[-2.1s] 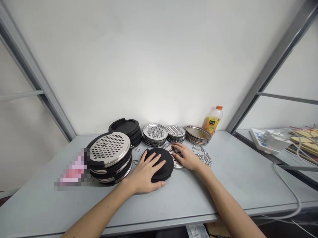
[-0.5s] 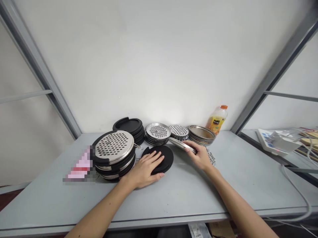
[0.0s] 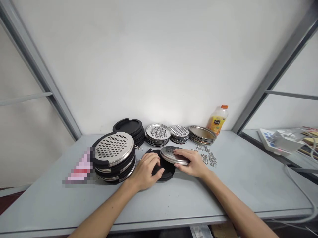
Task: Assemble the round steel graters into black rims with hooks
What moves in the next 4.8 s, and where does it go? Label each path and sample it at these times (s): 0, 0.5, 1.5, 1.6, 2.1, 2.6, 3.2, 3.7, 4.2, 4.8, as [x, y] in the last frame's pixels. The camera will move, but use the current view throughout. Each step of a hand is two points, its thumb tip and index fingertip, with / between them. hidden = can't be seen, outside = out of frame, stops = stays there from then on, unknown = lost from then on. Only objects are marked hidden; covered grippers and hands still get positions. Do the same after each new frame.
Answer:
black round plastic rim: [161, 167] [161, 167] [165, 173] [165, 174] [164, 171] [164, 170] [164, 170] [164, 172] stops
round steel grater: [174, 155] [172, 157] [173, 160] [173, 160] [172, 158] [171, 159] [170, 159] [171, 160] stops
left hand: [162, 169]/[162, 165] [160, 167]/[161, 158] [165, 186]/[166, 158] [165, 186]/[165, 156] [163, 178]/[159, 151] [163, 178]/[160, 151] [163, 177]/[156, 149] [163, 178]/[159, 150] [163, 178]/[159, 150] [163, 181]/[158, 150]
right hand: [176, 164]/[173, 154] [172, 170]/[168, 157] [174, 157]/[175, 147] [174, 157]/[174, 148] [176, 155]/[175, 148] [172, 156]/[171, 148] [178, 154]/[175, 145] [182, 169]/[176, 148] [180, 173]/[174, 152] [183, 175]/[176, 150]

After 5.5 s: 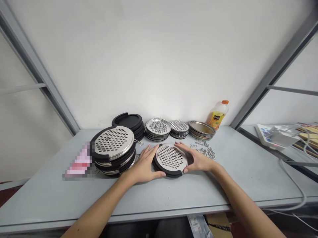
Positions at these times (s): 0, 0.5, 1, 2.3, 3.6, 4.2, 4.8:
black round plastic rim: [166, 171] [166, 171] [166, 169] [166, 169] [167, 150] [170, 150] [170, 159]
round steel grater: [171, 157] [171, 158] [171, 157] [170, 156] [169, 137] [171, 135] [176, 153]
left hand: [164, 175]/[159, 145] [165, 176]/[160, 146] [164, 176]/[160, 146] [165, 173]/[161, 143] [153, 145]/[159, 146] [161, 154]/[162, 147] [166, 167]/[170, 153]
right hand: [184, 172]/[176, 144] [183, 173]/[175, 145] [182, 174]/[175, 144] [181, 171]/[174, 144] [180, 148]/[172, 139] [183, 139]/[174, 135] [191, 157]/[178, 145]

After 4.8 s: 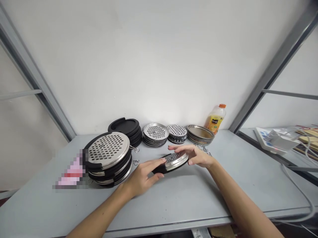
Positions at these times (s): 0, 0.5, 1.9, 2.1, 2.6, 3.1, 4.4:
black round plastic rim: [166, 167] [164, 173] [162, 175] [162, 174] [164, 157] [164, 161] [165, 163]
round steel grater: [173, 160] [167, 163] [166, 164] [166, 163] [165, 147] [166, 155] [166, 156]
left hand: [162, 175]/[167, 160] [167, 183]/[169, 171] [166, 187]/[167, 162] [165, 184]/[167, 161] [152, 158]/[157, 149] [158, 167]/[158, 152] [156, 165]/[160, 154]
right hand: [189, 165]/[176, 152] [175, 153]/[170, 147] [171, 154]/[168, 149] [172, 152]/[167, 149] [177, 150]/[171, 143] [178, 153]/[175, 147] [179, 155]/[168, 150]

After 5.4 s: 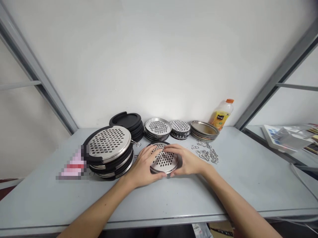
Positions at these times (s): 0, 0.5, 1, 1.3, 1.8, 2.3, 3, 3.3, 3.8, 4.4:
left hand: [164, 175]/[162, 149] [163, 178]/[156, 147] stops
right hand: [172, 178]/[163, 150] [172, 177]/[165, 144] [172, 178]/[164, 146] stops

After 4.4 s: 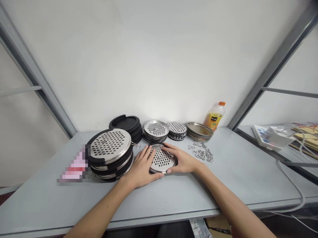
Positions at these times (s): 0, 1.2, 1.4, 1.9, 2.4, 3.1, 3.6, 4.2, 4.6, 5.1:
black round plastic rim: hidden [162, 160] [161, 158] [163, 156] [165, 153] [168, 168] [168, 166] [167, 164] stops
round steel grater: hidden [163, 156] [162, 154] [163, 152] [165, 143] [187, 169] [182, 174] [180, 173] stops

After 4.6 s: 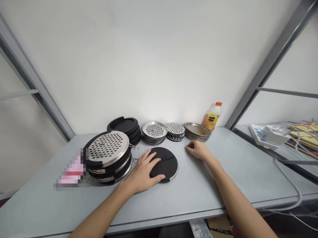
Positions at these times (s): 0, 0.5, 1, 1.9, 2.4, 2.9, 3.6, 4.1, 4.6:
small metal hook: [186, 147] [184, 145] [175, 149] [169, 151] [169, 151] [179, 139] [173, 146] [160, 156] [158, 157]
right hand: [186, 147]/[188, 148] [186, 145]/[184, 143] [174, 148]/[174, 149] [171, 152]/[166, 143] [172, 151]/[166, 143] [179, 138]/[177, 140] [175, 145]/[174, 143] [166, 154]/[162, 152] [161, 153]/[153, 153]

